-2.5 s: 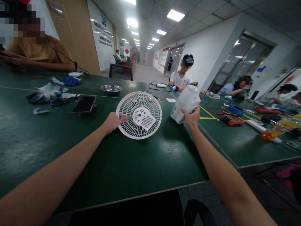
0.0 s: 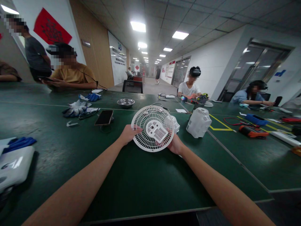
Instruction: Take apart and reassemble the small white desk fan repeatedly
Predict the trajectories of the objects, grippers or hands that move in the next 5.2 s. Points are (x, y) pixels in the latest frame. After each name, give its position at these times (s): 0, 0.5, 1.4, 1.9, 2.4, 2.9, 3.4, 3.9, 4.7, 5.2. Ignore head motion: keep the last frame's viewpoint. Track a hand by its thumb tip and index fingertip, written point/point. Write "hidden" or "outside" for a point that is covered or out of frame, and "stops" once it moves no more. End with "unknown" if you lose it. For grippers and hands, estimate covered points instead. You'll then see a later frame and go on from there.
white fan grille with motor: (153, 129) (150, 135) (148, 141) (148, 141) (149, 141) (146, 145) (148, 149) (149, 149) (148, 149) (149, 147)
white vented motor cover: (175, 124) (175, 124) (171, 125) (169, 124) (164, 121) (155, 130) (156, 131) (155, 131) stops
left hand: (143, 130)/(142, 129) (133, 119)/(139, 125) (140, 126)/(140, 125) (140, 126)/(140, 124) (139, 126)/(139, 124) (139, 127)/(140, 124) (151, 139)/(149, 129) (152, 141)/(150, 129) (151, 142)/(150, 127) (149, 139)/(150, 120)
right hand: (166, 128)/(159, 131) (163, 135)/(171, 128) (179, 127)/(180, 129) (170, 132)/(174, 120) (174, 124)/(171, 121) (163, 139)/(164, 121) (162, 140)/(163, 122) (160, 141)/(162, 123) (159, 141)/(161, 123) (160, 141)/(164, 121)

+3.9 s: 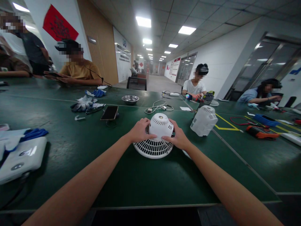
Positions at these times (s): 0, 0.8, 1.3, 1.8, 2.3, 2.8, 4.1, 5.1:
white fan grille with motor: (153, 145) (153, 145) (154, 142) (155, 144) (155, 144) (154, 141) (155, 132) (159, 128)
white vented motor cover: (161, 126) (160, 127) (160, 125) (160, 125) (160, 126) (162, 126) (167, 120) (179, 120)
left hand: (156, 137)/(155, 125) (155, 138)/(155, 123) (154, 135)/(155, 116) (156, 139)/(157, 114) (156, 139)/(157, 116) (154, 131)/(153, 114) (138, 116)/(141, 125) (149, 124)/(149, 124)
right hand: (164, 137)/(167, 119) (163, 137)/(166, 120) (164, 138)/(169, 118) (165, 140)/(168, 116) (166, 140)/(165, 118) (169, 135)/(170, 116) (169, 132)/(175, 116) (177, 124)/(184, 116)

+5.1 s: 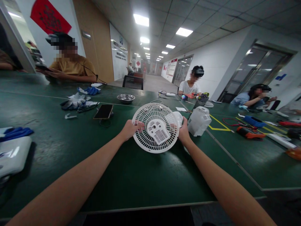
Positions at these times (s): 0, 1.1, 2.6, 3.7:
stack of white motor covers: (199, 121) (200, 114) (199, 118) (204, 117)
white vented motor cover: (175, 121) (179, 126) hidden hidden
right hand: (173, 124)/(179, 116) (192, 121)/(205, 120) (200, 117)/(211, 115) (203, 116)/(219, 112)

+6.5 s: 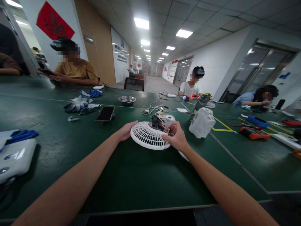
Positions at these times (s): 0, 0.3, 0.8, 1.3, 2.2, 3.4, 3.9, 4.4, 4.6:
white fan grille with motor: (150, 134) (149, 137) (150, 137) (150, 137) (149, 137) (149, 148) stops
white vented motor cover: (170, 121) (170, 121) (170, 121) (171, 123) (162, 119) (157, 129) stops
left hand: (139, 121)/(143, 125) (141, 124)/(143, 125) (141, 123)/(143, 126) (141, 124)/(143, 126) (142, 125)/(143, 119) (152, 138)/(152, 128) (152, 140)/(153, 127) (152, 142)/(154, 125) (151, 138)/(152, 124)
right hand: (163, 136)/(170, 127) (161, 140)/(165, 128) (172, 129)/(176, 119) (172, 130)/(178, 120) (167, 130)/(172, 116) (163, 139)/(164, 119) stops

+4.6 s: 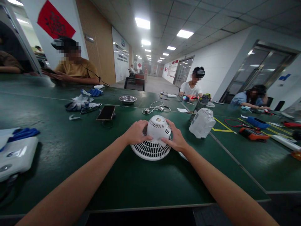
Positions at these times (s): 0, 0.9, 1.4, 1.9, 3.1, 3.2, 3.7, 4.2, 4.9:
white fan grille with motor: (150, 146) (153, 146) (154, 143) (153, 137) stops
left hand: (152, 137)/(153, 124) (154, 142)/(157, 117) (156, 138)/(155, 116) (142, 123)/(142, 124) (141, 122)/(138, 130) stops

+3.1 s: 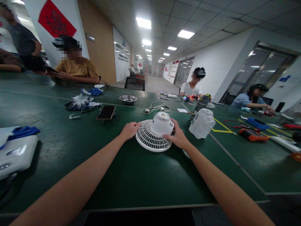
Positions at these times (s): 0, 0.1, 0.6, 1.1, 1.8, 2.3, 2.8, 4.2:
white fan grille with motor: (153, 137) (153, 138) (153, 138) (153, 138) (153, 137) (154, 130) (154, 127) (150, 125)
white vented motor cover: (162, 124) (162, 124) (162, 124) (162, 124) (162, 124) (167, 119) (164, 127) (182, 127)
left hand: (141, 122)/(138, 130) (141, 122)/(138, 130) (142, 122)/(138, 130) (141, 123)/(138, 130) (141, 122)/(139, 130) (136, 115)/(140, 121) (146, 125)/(145, 123) (142, 125)/(141, 123)
right hand: (164, 135)/(170, 119) (165, 135)/(170, 119) (165, 135)/(170, 119) (165, 135)/(170, 119) (165, 135)/(169, 119) (168, 130)/(171, 120) (167, 127)/(161, 129) (194, 126)/(208, 122)

